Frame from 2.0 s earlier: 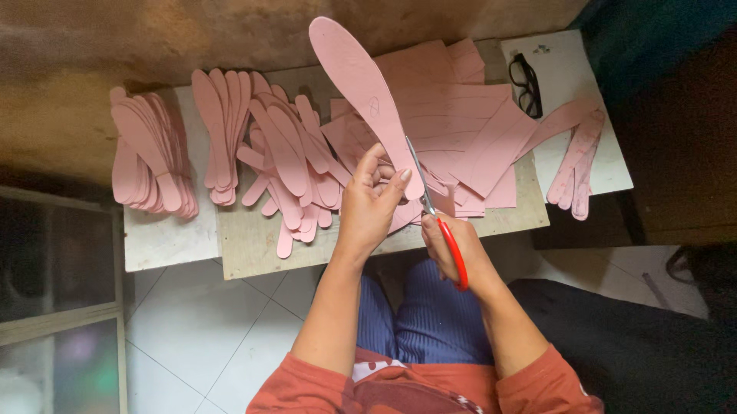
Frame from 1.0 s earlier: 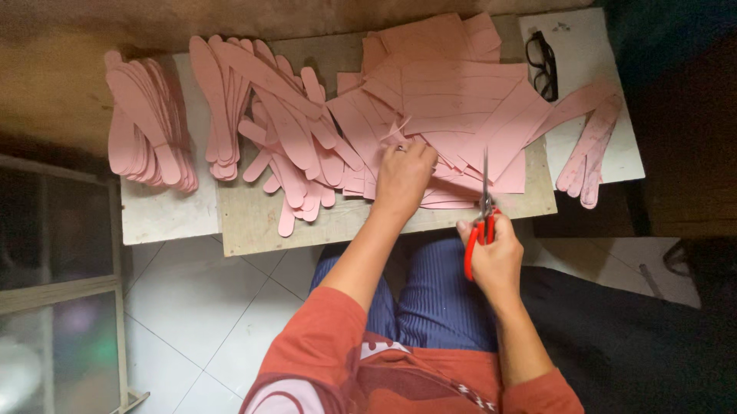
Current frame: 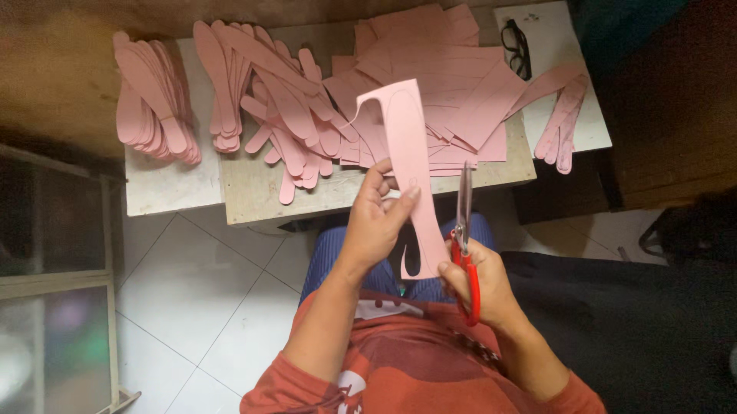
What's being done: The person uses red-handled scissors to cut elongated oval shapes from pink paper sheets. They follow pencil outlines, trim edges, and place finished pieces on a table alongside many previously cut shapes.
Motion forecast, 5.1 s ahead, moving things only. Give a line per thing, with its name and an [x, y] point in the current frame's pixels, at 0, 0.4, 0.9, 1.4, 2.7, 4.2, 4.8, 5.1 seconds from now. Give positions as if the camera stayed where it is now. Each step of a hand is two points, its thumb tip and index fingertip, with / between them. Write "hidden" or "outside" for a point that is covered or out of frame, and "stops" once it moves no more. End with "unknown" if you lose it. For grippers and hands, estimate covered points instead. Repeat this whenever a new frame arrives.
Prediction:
red-handled scissors: [463, 246] [478, 249] [462, 259] [461, 256] [459, 257] [476, 252] [483, 226] [457, 232]
pink paper strip marked 8: [412, 178] [422, 241] [441, 246] [440, 244] [432, 272] [408, 284] [402, 218] [365, 201]
left hand: [416, 189]/[404, 157] [417, 203]/[409, 162] [435, 206]/[421, 167] [433, 204]/[420, 165] [433, 210]/[428, 189] [446, 236]/[452, 217] [455, 241]/[460, 200] [425, 203]/[437, 211]
right hand: [441, 267]/[441, 261] [459, 267]/[446, 254] [447, 272]/[433, 244] [442, 273]/[438, 258] [452, 267]/[447, 278] [487, 268]/[449, 266] [509, 233]/[446, 254] [470, 240]/[422, 248]

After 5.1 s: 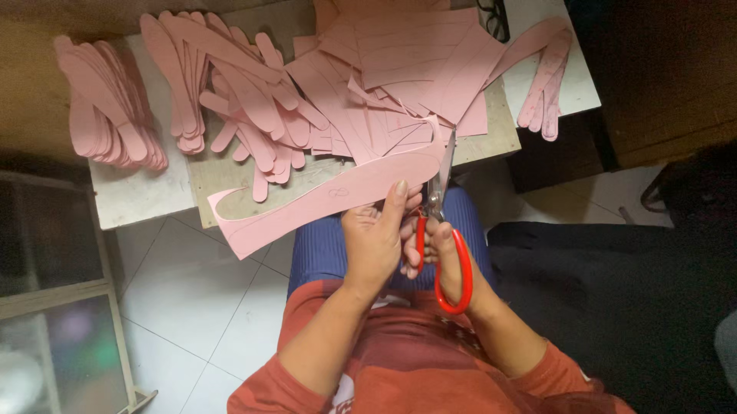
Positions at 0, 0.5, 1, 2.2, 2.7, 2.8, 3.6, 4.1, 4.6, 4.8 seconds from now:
red-handled scissors: [436, 216] [441, 218] [441, 227] [439, 233] [437, 235] [439, 235] [439, 239] [464, 219] [439, 251] [438, 254]
pink paper strip marked 8: [336, 193] [334, 189] [326, 170] [340, 140] [346, 131] [357, 136] [362, 135] [396, 165] [388, 198] [393, 200]
left hand: [399, 190]/[414, 196] [399, 190]/[412, 197] [385, 184]/[388, 179] [404, 190]/[386, 166] [392, 178]/[388, 162] [400, 183]/[397, 164] [399, 188]/[397, 171] [413, 197]/[412, 177] [385, 190]/[377, 160] [393, 195]/[386, 166]
right hand: [448, 224]/[404, 235] [452, 234]/[412, 233] [448, 238]/[424, 254] [445, 249]/[429, 260] [438, 247]/[425, 259] [441, 252]/[418, 249] [435, 249]/[441, 269] [436, 241]/[437, 244] [434, 276]/[419, 250] [426, 275]/[412, 241]

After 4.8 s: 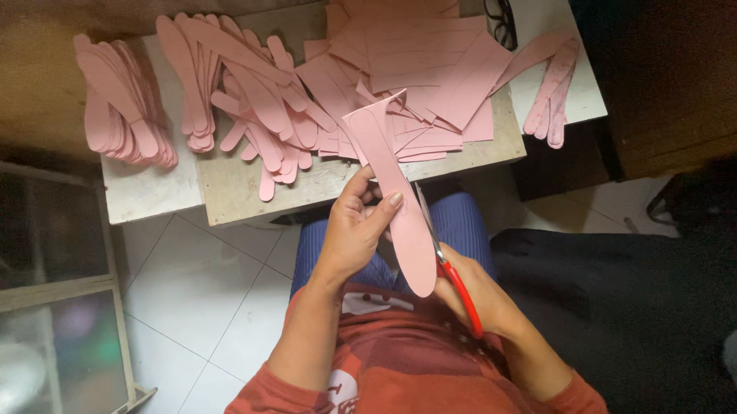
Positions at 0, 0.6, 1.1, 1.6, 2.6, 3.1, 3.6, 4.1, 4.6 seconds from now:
red-handled scissors: [441, 256] [442, 255] [444, 251] [446, 248] [447, 247] [447, 244] stops
pink paper strip marked 8: [398, 202] [400, 204] [413, 216] [420, 221] [428, 249] [428, 247] [432, 262] stops
left hand: [398, 197]/[392, 169] [400, 197]/[394, 167] [402, 199]/[389, 165] [409, 202]/[399, 168] [409, 200]/[398, 169] [410, 196]/[400, 166] [405, 190]/[398, 165] [410, 196]/[406, 174] [414, 192]/[413, 181]
right hand: [428, 277]/[416, 244] [436, 268]/[436, 271] [430, 262]/[418, 243] [431, 254]/[418, 238] [421, 267]/[409, 227] [422, 259]/[409, 228] [422, 263]/[414, 226] [422, 263]/[410, 223] [429, 258]/[421, 231]

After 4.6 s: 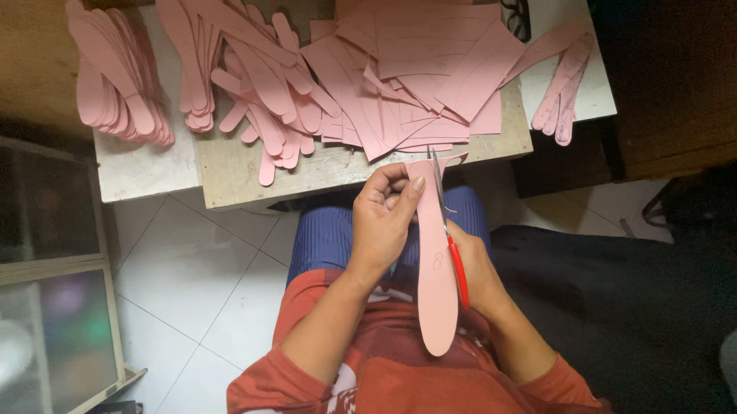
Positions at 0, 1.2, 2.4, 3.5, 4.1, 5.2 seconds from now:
red-handled scissors: [448, 232] [454, 231] [458, 233] [462, 174] [461, 199] [454, 207]
pink paper strip marked 8: [435, 260] [426, 280] [404, 287] [330, 132] [333, 143] [335, 168]
left hand: [418, 183]/[418, 172] [436, 202]/[435, 192] [434, 211]/[440, 204] [426, 165]/[437, 149] [438, 141]/[440, 117] [428, 164]/[440, 183]
right hand: [430, 251]/[423, 223] [443, 246]/[430, 208] [450, 253]/[429, 208] [459, 182]/[431, 198] [454, 210]/[431, 221] [459, 226]/[417, 211]

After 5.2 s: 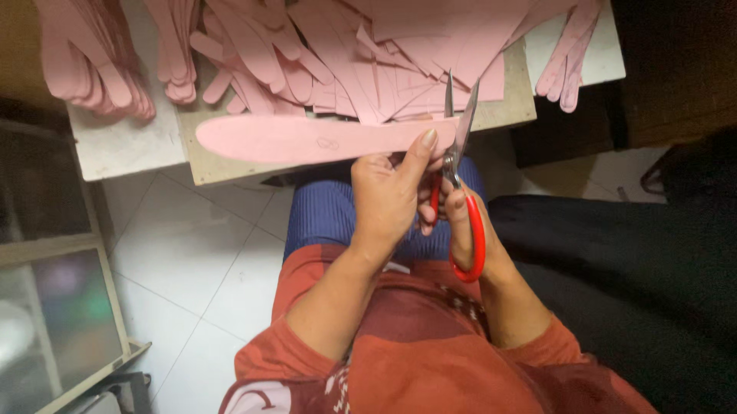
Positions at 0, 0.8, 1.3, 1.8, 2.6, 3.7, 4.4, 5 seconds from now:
red-handled scissors: [455, 179] [446, 195] [459, 185] [451, 189] [448, 194] [433, 191] [426, 174] [464, 168]
pink paper strip marked 8: [328, 140] [331, 77] [356, 58] [366, 41] [384, 40] [371, 75] [306, 39] [306, 39]
small rectangular pink sheet: [486, 34] [486, 34] [486, 34] [486, 34] [486, 34] [486, 34] [486, 34] [505, 14]
left hand: [428, 134]/[440, 155] [423, 136]/[403, 111] [437, 141]/[421, 98] [423, 136]/[410, 90] [414, 128]/[401, 88] [405, 138]/[388, 101] [346, 55]/[289, 20] [483, 72]/[460, 15]
right hand: [460, 200]/[416, 184] [445, 208]/[423, 217] [465, 200]/[425, 194] [455, 201]/[440, 217] [440, 201]/[447, 229] [421, 190]/[425, 211] [417, 180]/[425, 205] [455, 172]/[444, 191]

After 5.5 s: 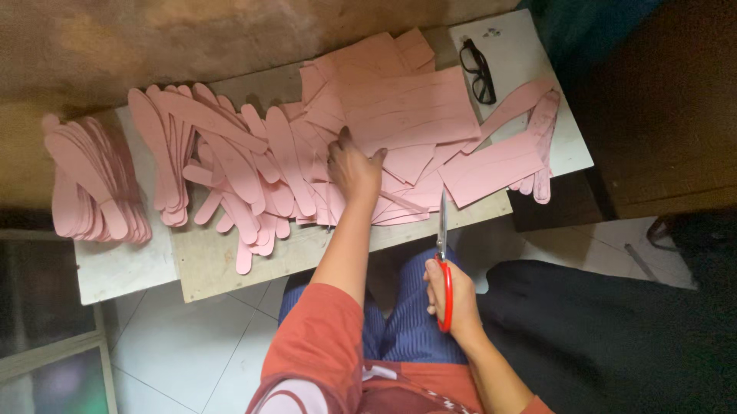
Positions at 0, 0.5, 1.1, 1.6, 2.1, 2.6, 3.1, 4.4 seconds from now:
red-handled scissors: [442, 258] [461, 249] [509, 237] [405, 325] [414, 335] [417, 332] [425, 321] [430, 323]
large pink sheet with four outlines: [409, 109] [344, 111] [423, 211] [293, 159] [360, 177] [357, 177] [364, 166] [363, 192]
left hand: [388, 146]/[341, 116] [255, 120]/[236, 112] [387, 293]/[384, 257] [323, 249]/[294, 223] [366, 270]/[341, 235] [367, 269]/[343, 239] [370, 263]/[346, 227] [358, 263]/[330, 222]
right hand: [429, 259]/[426, 280] [445, 251]/[433, 255] [450, 265]/[455, 232] [405, 374]/[383, 322] [410, 390]/[387, 330] [415, 371]/[399, 341] [420, 341]/[421, 355] [418, 336]/[428, 356]

